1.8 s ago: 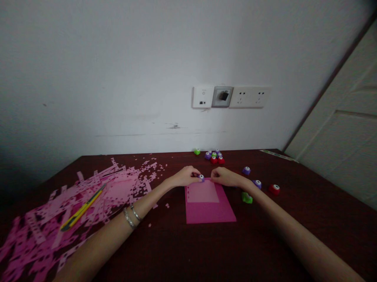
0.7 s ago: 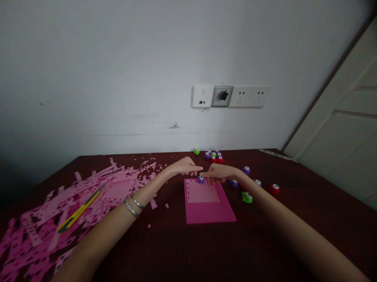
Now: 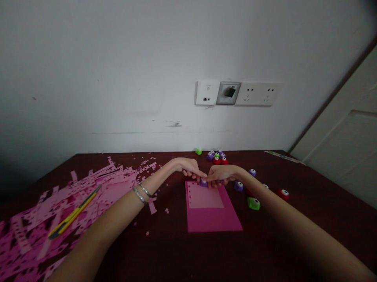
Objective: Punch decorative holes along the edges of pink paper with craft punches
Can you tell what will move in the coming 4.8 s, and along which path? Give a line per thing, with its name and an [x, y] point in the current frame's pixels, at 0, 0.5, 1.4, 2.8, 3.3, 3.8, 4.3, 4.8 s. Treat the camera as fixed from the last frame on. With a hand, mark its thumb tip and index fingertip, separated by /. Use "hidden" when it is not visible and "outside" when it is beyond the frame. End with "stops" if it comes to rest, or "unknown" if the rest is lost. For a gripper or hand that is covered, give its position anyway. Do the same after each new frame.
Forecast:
light pink paper sheet: [206, 196] [206, 198] [205, 194] [206, 195] [206, 195] [210, 201] [211, 203] [213, 206]
purple craft punch: [204, 183] [203, 181] [203, 181] [202, 182] [203, 182] [203, 181] [231, 158] [295, 189]
left hand: [208, 178]/[198, 182] [195, 186]/[192, 185] [191, 183]/[187, 184] [210, 181]/[196, 183] [218, 228]/[205, 196] [221, 236]/[207, 201] [223, 238]/[208, 203] [225, 233]/[210, 196]
right hand: [201, 183]/[211, 189] [210, 187]/[213, 187] [209, 182]/[213, 183] [204, 181]/[211, 183] [205, 182]/[207, 178] [204, 185]/[203, 182] [231, 164]/[231, 160] [297, 191]/[296, 188]

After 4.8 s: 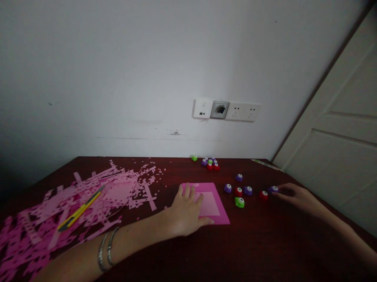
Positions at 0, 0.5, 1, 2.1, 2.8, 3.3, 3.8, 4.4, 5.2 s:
green craft punch: [194, 158] [194, 158] [194, 158] [194, 157] [197, 159] [201, 175] [199, 185] stops
left hand: [215, 221]/[203, 194] [186, 170]/[187, 171] [180, 159]/[179, 160] [196, 160]/[192, 162] [197, 162]/[195, 161] [201, 178]/[199, 175] [199, 189]/[197, 186] [199, 191]/[196, 188] [189, 196]/[187, 194]
right hand: [275, 192]/[274, 190] [275, 200]/[275, 199] [242, 184]/[238, 183] [204, 180]/[200, 181] [207, 167]/[205, 165] [203, 178]/[201, 176] [203, 188]/[201, 184] [202, 190]/[200, 186] [213, 196]/[213, 194]

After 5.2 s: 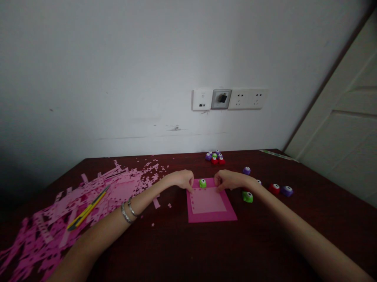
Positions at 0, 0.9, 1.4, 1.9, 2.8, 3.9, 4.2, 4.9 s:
light pink paper sheet: [207, 200] [205, 203] [202, 201] [202, 201] [200, 197] stops
left hand: [193, 193]/[190, 191] [186, 192]/[188, 193] [185, 191]/[185, 191] [184, 190]/[185, 190] [185, 185]/[183, 186] [184, 185]/[182, 185] [185, 183]/[183, 184] [203, 170]/[193, 177]
right hand: [219, 191]/[219, 189] [214, 190]/[213, 189] [214, 186]/[216, 190] [214, 186]/[215, 189] [212, 183]/[213, 186] [211, 182]/[211, 184] [211, 181]/[211, 183] [201, 176]/[213, 186]

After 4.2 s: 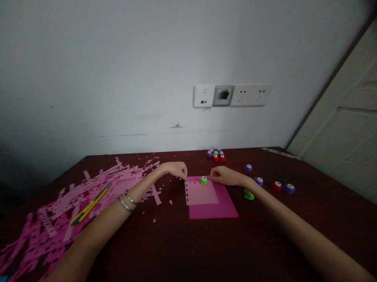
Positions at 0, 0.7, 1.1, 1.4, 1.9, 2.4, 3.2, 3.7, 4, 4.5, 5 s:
green craft punch: [203, 180] [203, 180] [203, 182] [203, 182] [203, 183] [204, 181] [204, 181] [208, 177] [221, 165] [272, 193] [275, 202]
left hand: [186, 181]/[183, 181] [204, 167]/[194, 175] [209, 176]/[198, 181] [209, 180]/[198, 182] [209, 181]/[199, 183] [207, 176]/[197, 179] [214, 223]/[206, 195] [215, 223]/[206, 196] [216, 224]/[206, 197] [216, 225]/[208, 197] [215, 219]/[208, 190]
right hand: [212, 179]/[212, 180] [202, 173]/[214, 183] [201, 180]/[212, 186] [203, 182]/[210, 186] [203, 183]/[211, 183] [202, 180]/[213, 182] [207, 184]/[201, 179] [210, 180]/[208, 176] [221, 169]/[221, 165] [273, 198]/[271, 195] [276, 207]/[272, 202]

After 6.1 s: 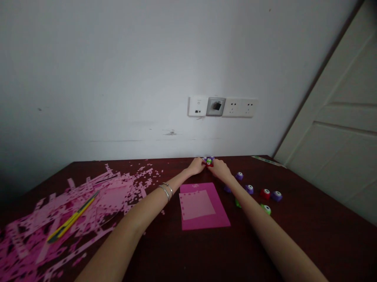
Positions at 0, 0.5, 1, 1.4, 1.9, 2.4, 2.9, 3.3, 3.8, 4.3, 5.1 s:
red craft punch: [209, 165] [209, 165] [207, 155] [202, 158] [195, 183] [195, 185] stops
left hand: [205, 166]/[208, 167] [207, 166]/[210, 167] [204, 157]/[207, 156] [201, 162]/[202, 158] [196, 187]/[195, 184] [196, 190]/[195, 187] [197, 190]/[197, 186] [189, 198]/[183, 192] [185, 198]/[183, 196] [182, 196]/[182, 196] [182, 193]/[178, 194]
right hand: [209, 166]/[212, 165] [209, 167]/[212, 166] [207, 157]/[209, 158] [204, 163]/[203, 162] [199, 186]/[197, 185] [200, 188]/[197, 188] [201, 189]/[198, 185] [208, 190]/[207, 189] [207, 193]/[207, 192] [207, 191]/[208, 195] [204, 190]/[207, 194]

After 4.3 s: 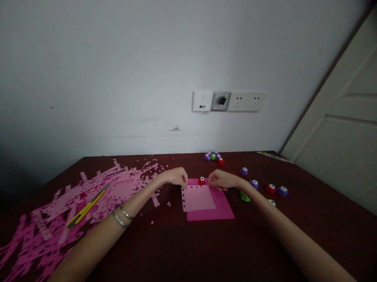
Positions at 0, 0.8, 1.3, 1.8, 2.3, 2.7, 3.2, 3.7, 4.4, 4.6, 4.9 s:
left hand: [187, 189]/[187, 189] [187, 186]/[183, 187] [186, 185]/[183, 186] [185, 183]/[182, 185] [187, 181]/[182, 183] [190, 169]/[185, 174] [203, 169]/[193, 175] [207, 176]/[197, 181] [206, 181]/[196, 181] stops
right hand: [211, 185]/[212, 189] [209, 184]/[211, 188] [208, 183]/[211, 187] [207, 180]/[207, 184] [207, 179]/[207, 183] [204, 171]/[215, 180] [199, 175]/[214, 183] [199, 180]/[208, 184] [201, 182]/[208, 184] [201, 182]/[207, 184] [202, 181]/[211, 182]

